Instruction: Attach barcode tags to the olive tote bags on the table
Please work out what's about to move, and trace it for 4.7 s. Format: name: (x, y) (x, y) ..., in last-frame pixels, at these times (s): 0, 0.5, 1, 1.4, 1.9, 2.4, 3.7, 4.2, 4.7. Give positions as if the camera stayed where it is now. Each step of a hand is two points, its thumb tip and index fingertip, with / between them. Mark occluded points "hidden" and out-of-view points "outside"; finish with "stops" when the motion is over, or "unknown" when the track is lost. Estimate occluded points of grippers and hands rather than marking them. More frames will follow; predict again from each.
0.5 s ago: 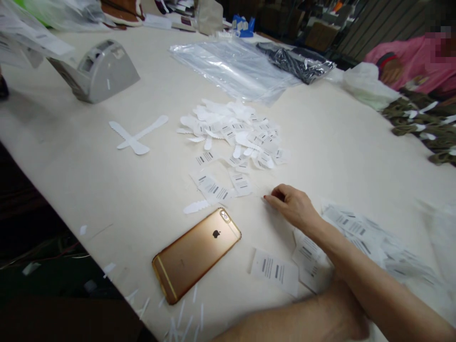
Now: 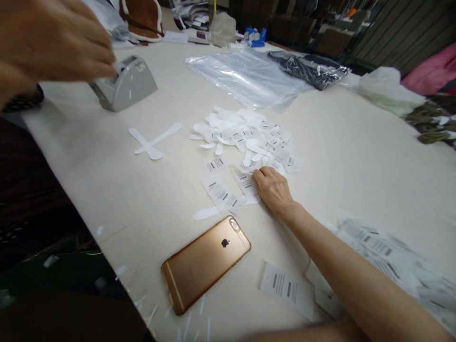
bunch of barcode tags: (374, 259) (376, 262) (378, 265) (389, 262) (393, 267) (389, 263) (409, 278) (396, 270) (380, 274)
white barcode tag: (247, 181) (289, 175) (339, 207) (413, 284) (413, 279) (419, 279) (444, 264) (429, 271) (431, 256)
right hand: (256, 177)/(256, 180) (304, 181)/(302, 182) (369, 216)/(356, 213) outside outside/(449, 304) outside outside outside (443, 273)/(436, 278)

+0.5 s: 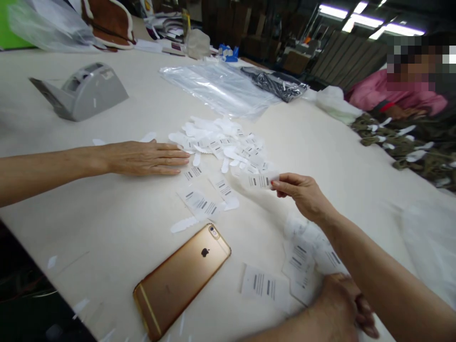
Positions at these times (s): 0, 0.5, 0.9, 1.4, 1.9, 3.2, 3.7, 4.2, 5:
bunch of barcode tags: (336, 249) (338, 251) (344, 247) (347, 251) (344, 247) (357, 258) (349, 253) (339, 258) (337, 253)
white barcode tag: (261, 180) (302, 205) (359, 263) (360, 258) (365, 257) (378, 242) (369, 250) (370, 237) (362, 237)
right hand: (273, 184)/(272, 185) (323, 210)/(315, 208) (419, 282)/(388, 280) (408, 281)/(384, 274) (429, 281)/(417, 265) (416, 243)/(404, 251) (396, 261)/(393, 269) (378, 250)/(375, 254) (233, 178)/(240, 186)

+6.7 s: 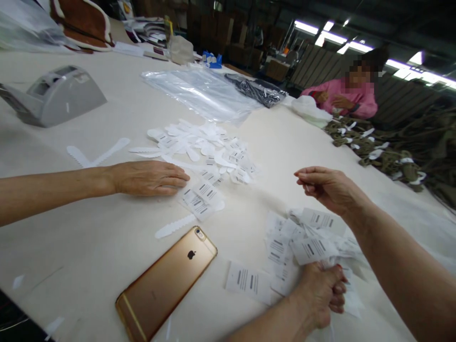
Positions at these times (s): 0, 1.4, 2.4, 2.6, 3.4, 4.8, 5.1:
bunch of barcode tags: (313, 244) (309, 233) (306, 233) (305, 233) (306, 237) (311, 236) (310, 236)
white barcode tag: (321, 220) (311, 218) hidden hidden hidden hidden hidden
white barcode tag: hidden hidden (248, 173) (256, 173) (300, 187) (298, 195) (298, 195)
left hand: (337, 251)/(330, 267) (324, 252)/(336, 264) unknown
right hand: (302, 176)/(303, 173) (312, 257)/(303, 246) (251, 173)/(249, 173) (262, 172)/(261, 172) (315, 197)/(315, 190) (337, 218)/(340, 217) (343, 215)/(344, 218)

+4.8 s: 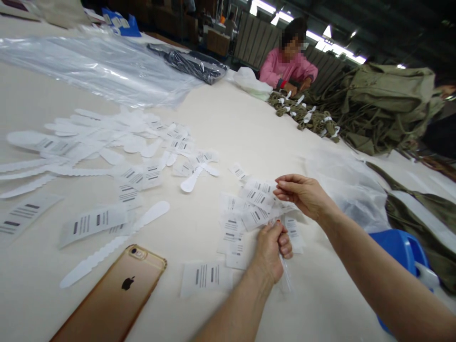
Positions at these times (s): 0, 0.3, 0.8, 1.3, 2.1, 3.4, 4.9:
white barcode tag: (239, 173) (239, 173) (235, 174) (312, 236) (308, 249) stops
left hand: (283, 219)/(282, 231) (283, 219)/(282, 231) (282, 219)/(281, 232) (293, 226)/(282, 232) (302, 240)/(283, 233) stops
right hand: (275, 184)/(278, 182) (278, 180)/(280, 182) (239, 172)/(245, 170) (309, 227)/(309, 231) (357, 280)/(346, 273) (384, 311)/(378, 300) (389, 308)/(382, 295)

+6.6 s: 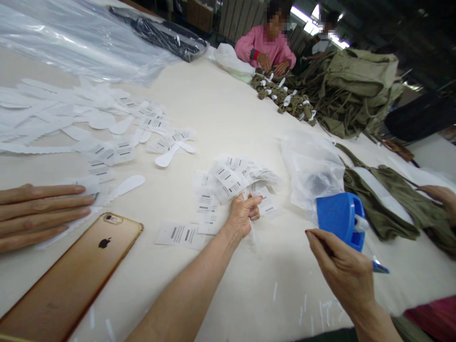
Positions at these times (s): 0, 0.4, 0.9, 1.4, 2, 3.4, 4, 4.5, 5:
right hand: (311, 237)/(310, 235) (313, 238)/(312, 235) (316, 237)/(314, 231) (317, 239)/(315, 232) (306, 243)/(303, 238) (310, 242)/(308, 237) (308, 243)/(306, 238) (294, 228)/(292, 227) (289, 207)/(290, 204)

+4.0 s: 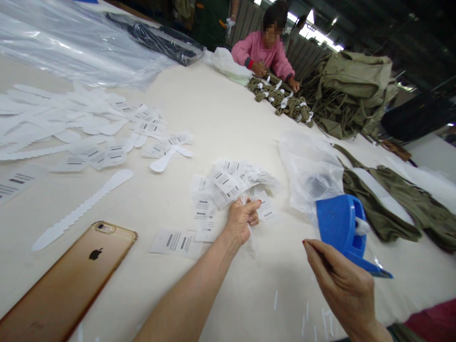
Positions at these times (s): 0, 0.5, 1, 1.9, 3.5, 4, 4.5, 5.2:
bunch of barcode tags: (232, 181) (233, 181) (232, 183) (231, 182) hidden hidden (230, 185) (254, 190)
right hand: (309, 250)/(307, 244) (294, 234)/(292, 233) (288, 212)/(289, 209) (287, 137)/(288, 146) (147, 205)/(141, 205) (144, 198)/(142, 201) (244, 213)/(242, 205) (338, 337)/(328, 324)

